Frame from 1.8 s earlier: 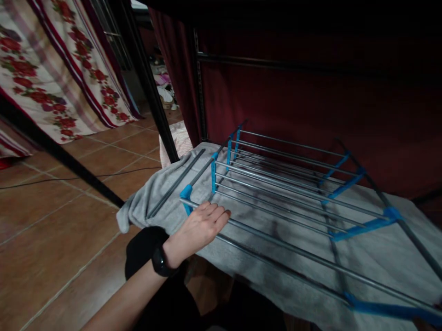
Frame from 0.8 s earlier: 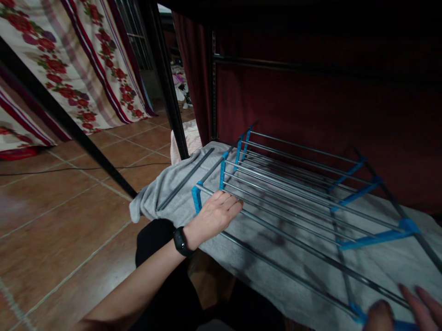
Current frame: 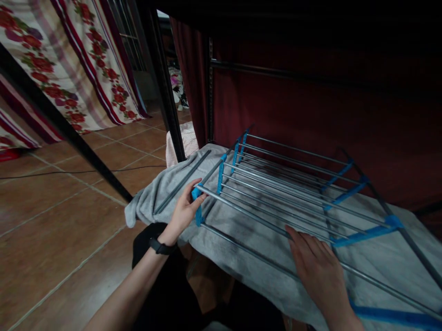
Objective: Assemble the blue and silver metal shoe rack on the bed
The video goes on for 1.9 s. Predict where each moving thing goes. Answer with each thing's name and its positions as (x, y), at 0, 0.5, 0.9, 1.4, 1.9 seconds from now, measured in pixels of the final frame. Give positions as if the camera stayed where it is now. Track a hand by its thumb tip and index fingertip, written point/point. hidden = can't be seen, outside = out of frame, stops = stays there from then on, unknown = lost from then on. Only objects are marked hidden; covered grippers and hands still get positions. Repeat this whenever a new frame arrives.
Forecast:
left hand: (205, 195)/(202, 181) (205, 193)/(207, 190) (203, 196)/(206, 189) (201, 201)/(205, 184) (201, 201)/(202, 179)
right hand: (292, 245)/(286, 228) (288, 244)/(282, 226) (210, 206)/(207, 194) (207, 207)/(200, 194) unknown

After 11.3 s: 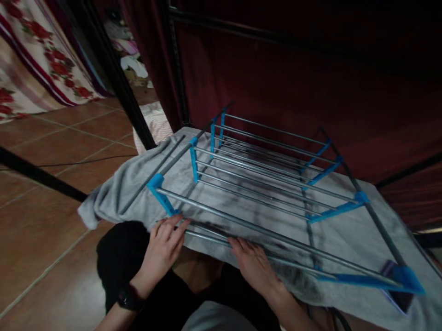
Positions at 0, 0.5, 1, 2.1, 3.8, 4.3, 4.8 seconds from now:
silver metal rod: (238, 246) (242, 240) (242, 241) (234, 239) (237, 236) (240, 237) (243, 238)
left hand: (181, 235)/(189, 223) (160, 194)/(172, 201) unknown
right hand: (237, 251)/(228, 241) (240, 246)/(232, 236) (231, 245)/(226, 231) (174, 222)/(174, 219) (180, 218)/(180, 210) unknown

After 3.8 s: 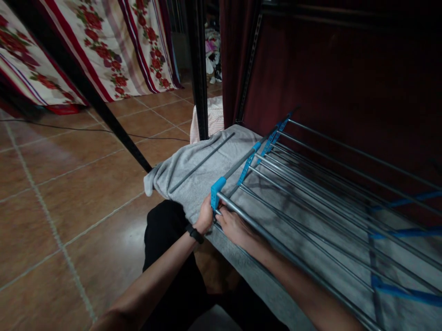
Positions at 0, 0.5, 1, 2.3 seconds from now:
silver metal rod: (273, 262) (276, 265) stops

